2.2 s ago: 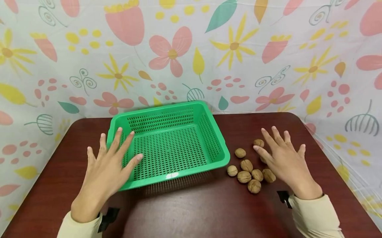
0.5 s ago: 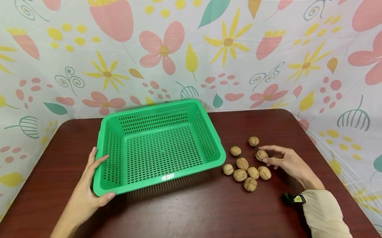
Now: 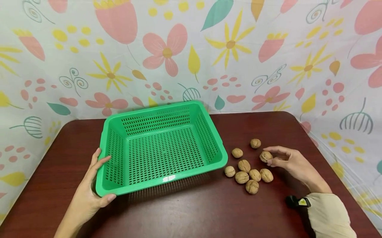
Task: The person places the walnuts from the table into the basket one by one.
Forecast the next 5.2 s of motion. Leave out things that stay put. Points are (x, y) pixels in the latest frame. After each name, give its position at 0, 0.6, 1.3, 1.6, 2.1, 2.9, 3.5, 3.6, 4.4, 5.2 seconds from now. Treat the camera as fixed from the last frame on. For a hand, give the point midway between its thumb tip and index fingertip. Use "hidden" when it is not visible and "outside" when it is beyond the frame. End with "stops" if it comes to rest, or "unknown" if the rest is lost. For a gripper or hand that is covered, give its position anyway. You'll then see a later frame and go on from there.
brown walnut: (266, 157) (240, 137) (163, 135) (144, 134) (143, 158) (132, 167) stops
right hand: (272, 155) (243, 139) (169, 135) (150, 135) (147, 157) (147, 157) (163, 140) (172, 136) (249, 126) (262, 138)

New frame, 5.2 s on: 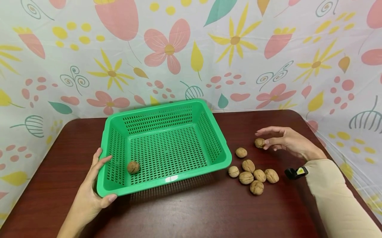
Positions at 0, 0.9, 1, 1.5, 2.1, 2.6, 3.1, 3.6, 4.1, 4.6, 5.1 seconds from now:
brown walnut: (260, 143) (259, 141) (260, 139) (251, 130) (214, 122) (174, 123) (149, 132) (137, 144) (137, 151) (129, 157) (129, 157)
right hand: (267, 138) (265, 141) (265, 138) (256, 131) (218, 123) (178, 125) (154, 132) (141, 144) (141, 150) (141, 142) (162, 125)

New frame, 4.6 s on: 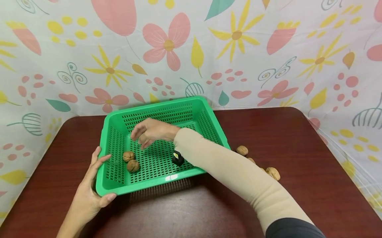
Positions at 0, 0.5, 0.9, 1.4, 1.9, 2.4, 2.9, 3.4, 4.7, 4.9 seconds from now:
light tan walnut: (273, 173) (273, 173) (273, 173) (273, 173) (273, 173) (273, 173) (272, 173) (273, 166) (161, 119) (151, 122)
right hand: (141, 141) (162, 124) (195, 119) (251, 132) (276, 154) (278, 168) (276, 171) (278, 163) (165, 117) (156, 119)

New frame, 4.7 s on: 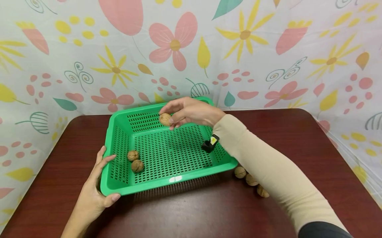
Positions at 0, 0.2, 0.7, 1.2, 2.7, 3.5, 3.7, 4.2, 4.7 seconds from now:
light tan walnut: (166, 120) (156, 122) (152, 128) (153, 132) (147, 147) stops
right hand: (170, 117) (161, 120) (157, 126) (157, 131) (157, 116) (214, 113) (235, 122) (260, 141) (258, 153)

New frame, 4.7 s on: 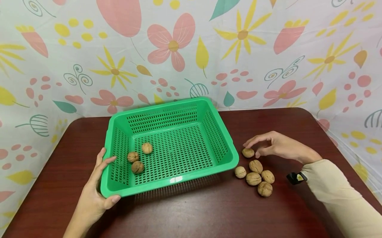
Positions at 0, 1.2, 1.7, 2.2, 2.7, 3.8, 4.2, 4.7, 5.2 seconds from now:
small brown walnut: (248, 152) (246, 133) (216, 121) (177, 115) (161, 120) (161, 130) (161, 132) (146, 135) (146, 135)
right hand: (258, 152) (252, 133) (221, 120) (183, 114) (167, 118) (166, 128) (166, 129) (166, 127) (166, 117)

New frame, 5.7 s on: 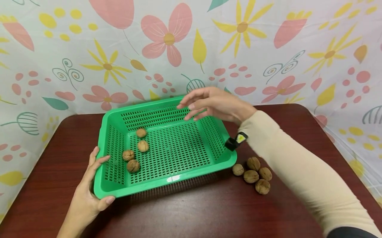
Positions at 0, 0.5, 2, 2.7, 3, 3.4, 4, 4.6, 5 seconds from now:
light tan walnut: (265, 173) (265, 173) (266, 175) (262, 147) (247, 127) (202, 113) (159, 118) (154, 143) (156, 151)
right hand: (190, 107) (247, 129) (271, 174) (268, 145) (253, 126) (208, 112) (165, 117) (159, 141) (161, 150)

